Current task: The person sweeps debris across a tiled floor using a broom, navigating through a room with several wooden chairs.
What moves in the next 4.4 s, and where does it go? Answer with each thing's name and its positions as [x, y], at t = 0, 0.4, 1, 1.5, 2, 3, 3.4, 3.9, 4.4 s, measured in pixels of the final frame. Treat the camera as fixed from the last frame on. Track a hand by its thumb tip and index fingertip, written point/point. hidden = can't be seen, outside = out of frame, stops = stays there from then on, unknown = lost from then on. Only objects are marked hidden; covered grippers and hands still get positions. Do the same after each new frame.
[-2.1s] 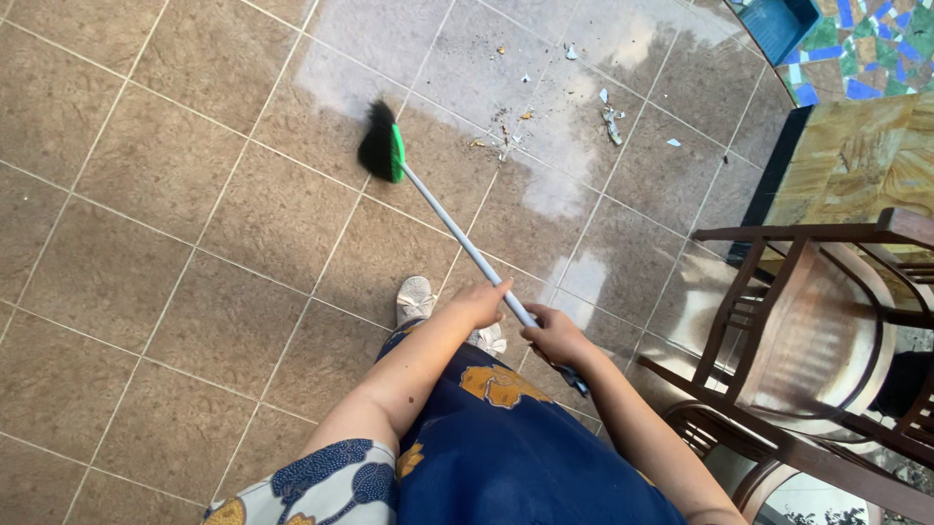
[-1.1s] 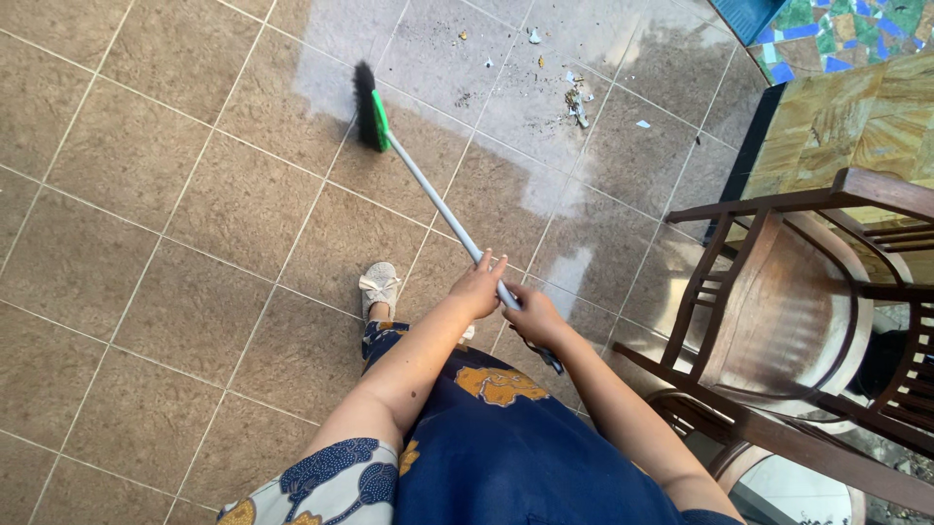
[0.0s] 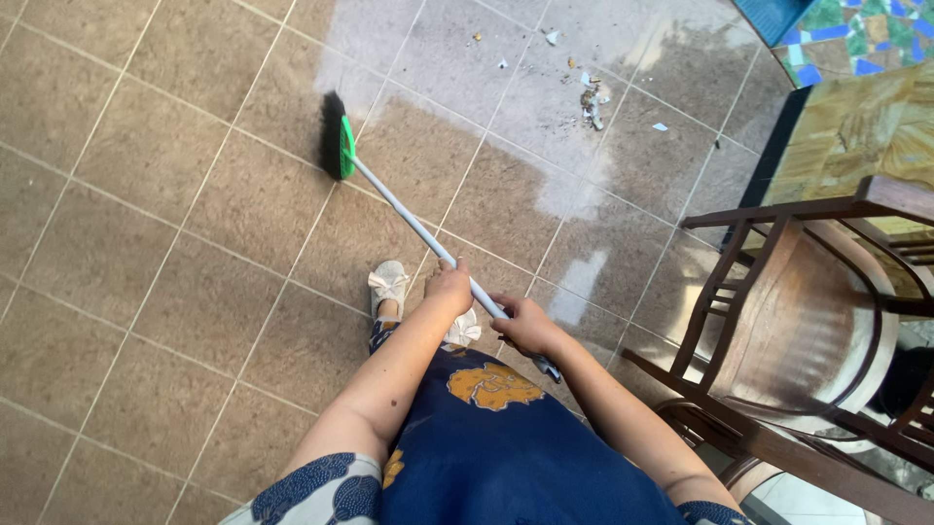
broom with green head, black bristles and grey handle: [416, 226] [521, 236] [362, 258] [245, 319] [374, 233] [299, 192] [419, 126] [293, 60] [414, 63]
left hand: [470, 292]/[462, 254] [500, 309]/[503, 277] [425, 312]/[402, 262] [329, 354]/[322, 332] [341, 351]/[336, 314] [331, 287]/[322, 252] [387, 238]/[384, 196] [362, 182]/[344, 138] [341, 139]/[344, 96]
right hand: [494, 324]/[487, 300] [587, 341]/[582, 311] [448, 363]/[444, 325] [344, 375]/[334, 347] [408, 327]/[415, 300] [369, 266]/[373, 249] [439, 212]/[442, 204] [350, 166]/[358, 143] [427, 154]/[438, 139]

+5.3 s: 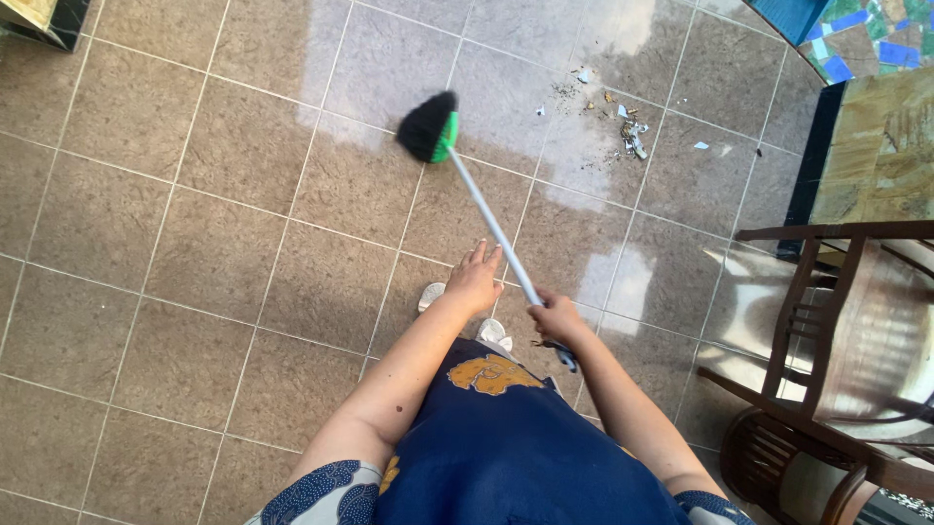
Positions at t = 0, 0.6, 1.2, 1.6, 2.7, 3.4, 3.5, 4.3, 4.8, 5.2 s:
broom with green head, black bristles and grey handle: [485, 210] [574, 214] [621, 246] [496, 270] [461, 281] [362, 354] [367, 368] [463, 370] [352, 484] [347, 503]
left hand: [501, 289]/[497, 245] [530, 316]/[528, 273] [529, 339]/[523, 297] [513, 345]/[498, 298] [373, 379]/[365, 347] [439, 387]/[424, 353] [449, 405]/[432, 361] [497, 406]/[470, 365] [411, 422]/[405, 428] [417, 422]/[410, 435]
right hand: [529, 310]/[528, 286] [599, 322]/[604, 292] [639, 336]/[642, 309] [568, 368]/[563, 331] [513, 367]/[517, 342] [443, 437]/[439, 407] [458, 445]/[450, 418] [549, 445]/[539, 406] [427, 494]/[408, 482] outside

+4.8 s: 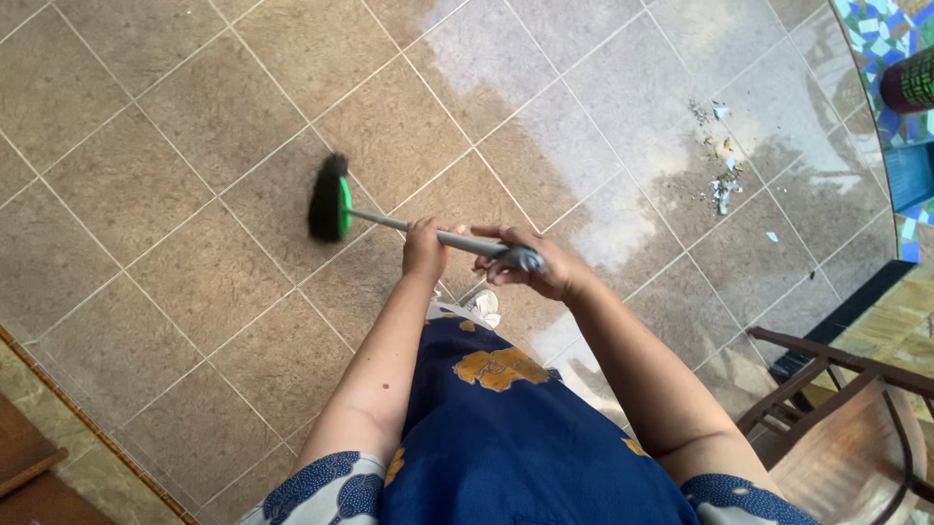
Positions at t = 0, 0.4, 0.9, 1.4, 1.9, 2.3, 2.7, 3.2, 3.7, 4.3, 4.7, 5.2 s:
broom with green head, black bristles and grey handle: [397, 225] [391, 228] [525, 171] [416, 172] [567, 182] [485, 96] [312, 57] [456, 38] outside [438, 7] outside outside
left hand: [461, 229]/[448, 233] [466, 231]/[448, 242] [538, 213]/[529, 216] [499, 201]/[485, 201] [577, 233]/[577, 228] [528, 154]/[509, 169] [386, 97]/[366, 76] [473, 94]/[473, 94] [350, 37]/[350, 12] [440, 69]/[440, 64] outside [451, 2]/[442, 9]
right hand: [489, 245]/[467, 236] [472, 222]/[470, 242] [494, 254]/[508, 270] [491, 218]/[488, 228] [540, 227]/[542, 235] [489, 195]/[502, 210] [363, 117]/[366, 125] [406, 81]/[409, 94] [298, 53]/[301, 57] [355, 46]/[362, 56] outside outside

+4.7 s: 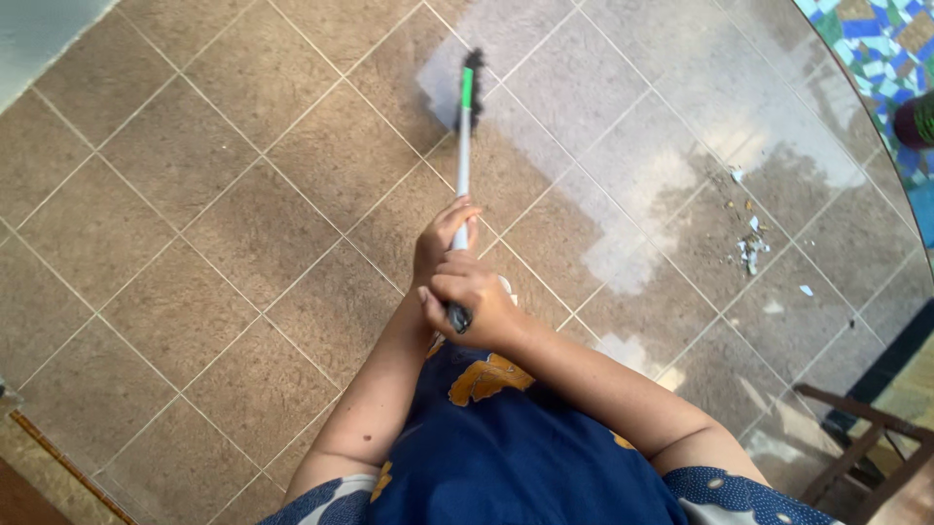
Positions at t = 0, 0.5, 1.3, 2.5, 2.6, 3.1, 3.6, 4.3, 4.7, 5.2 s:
broom with green head, black bristles and grey handle: [464, 175] [474, 158] [475, 35] outside outside [416, 6] outside outside outside outside
left hand: [475, 221]/[476, 212] [490, 201]/[483, 207] [495, 98]/[487, 99] [410, 22]/[401, 21] [379, 23]/[377, 22] [426, 67]/[425, 67] outside outside outside outside
right hand: [425, 285]/[437, 290] [451, 216]/[453, 219] [455, 129]/[468, 134] [323, 39]/[335, 49] [312, 35]/[320, 41] [337, 29]/[343, 40] outside outside outside outside

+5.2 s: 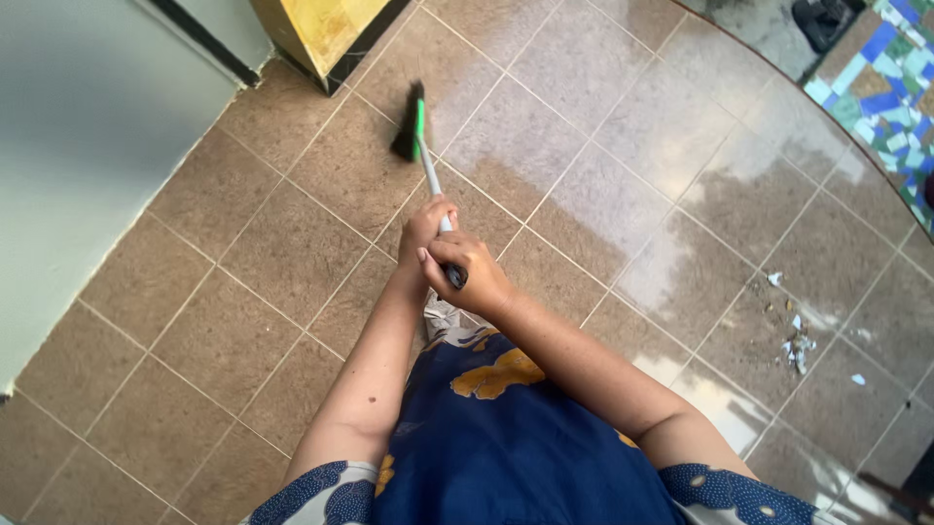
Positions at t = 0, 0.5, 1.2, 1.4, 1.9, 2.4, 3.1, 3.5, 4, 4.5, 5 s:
broom with green head, black bristles and grey handle: [432, 178] [520, 202] [423, 128] [508, 158] [633, 107] [569, 69] [674, 69] outside [585, 9] outside outside
left hand: [446, 209]/[452, 216] [506, 233]/[506, 226] [434, 167]/[441, 169] [501, 205]/[501, 202] [603, 160]/[605, 152] [559, 123]/[563, 129] [636, 132]/[639, 123] [523, 30]/[527, 24] [554, 80]/[557, 81] outside [532, 8]/[536, 10]
right hand: [423, 258]/[439, 268] [411, 218]/[423, 232] [388, 193]/[404, 208] [445, 189]/[447, 197] [556, 132]/[562, 151] [569, 124]/[575, 141] [615, 87]/[618, 105] [511, 3]/[519, 18] outside outside outside

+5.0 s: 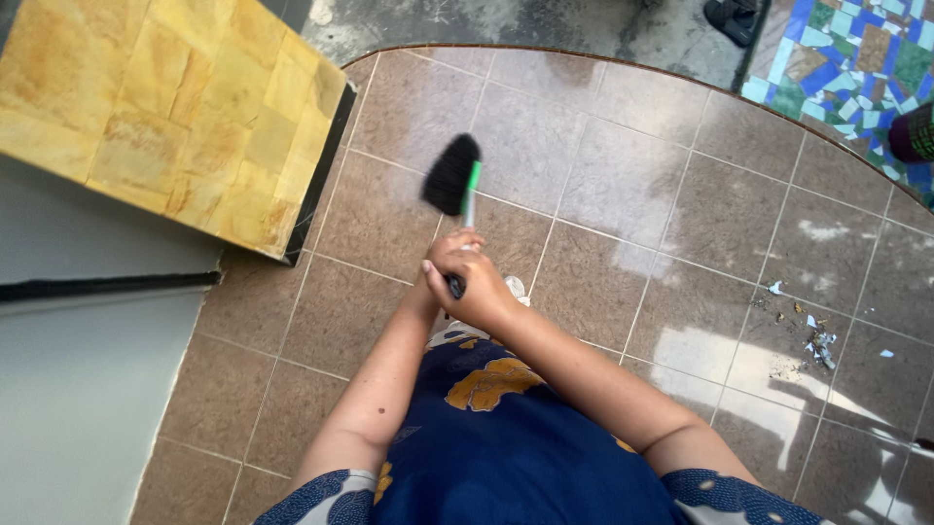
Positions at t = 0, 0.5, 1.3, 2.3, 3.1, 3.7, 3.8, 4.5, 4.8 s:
broom with green head, black bristles and grey handle: [468, 204] [579, 144] [505, 70] [580, 8] [781, 105] [696, 35] [642, 40] [612, 165] [528, 112]
left hand: [476, 245]/[479, 242] [564, 183]/[565, 175] [504, 135]/[508, 127] [566, 82]/[573, 74] [731, 161]/[727, 171] [647, 123]/[660, 113] [608, 126]/[618, 116] [582, 214]/[594, 208] [526, 180]/[537, 166]
right hand: [427, 273]/[432, 276] [500, 190]/[509, 202] [478, 116]/[482, 128] [550, 36]/[557, 50] [764, 93]/[759, 110] [653, 91]/[662, 113] [612, 107]/[622, 128] [544, 180]/[549, 201] [475, 192]/[484, 211]

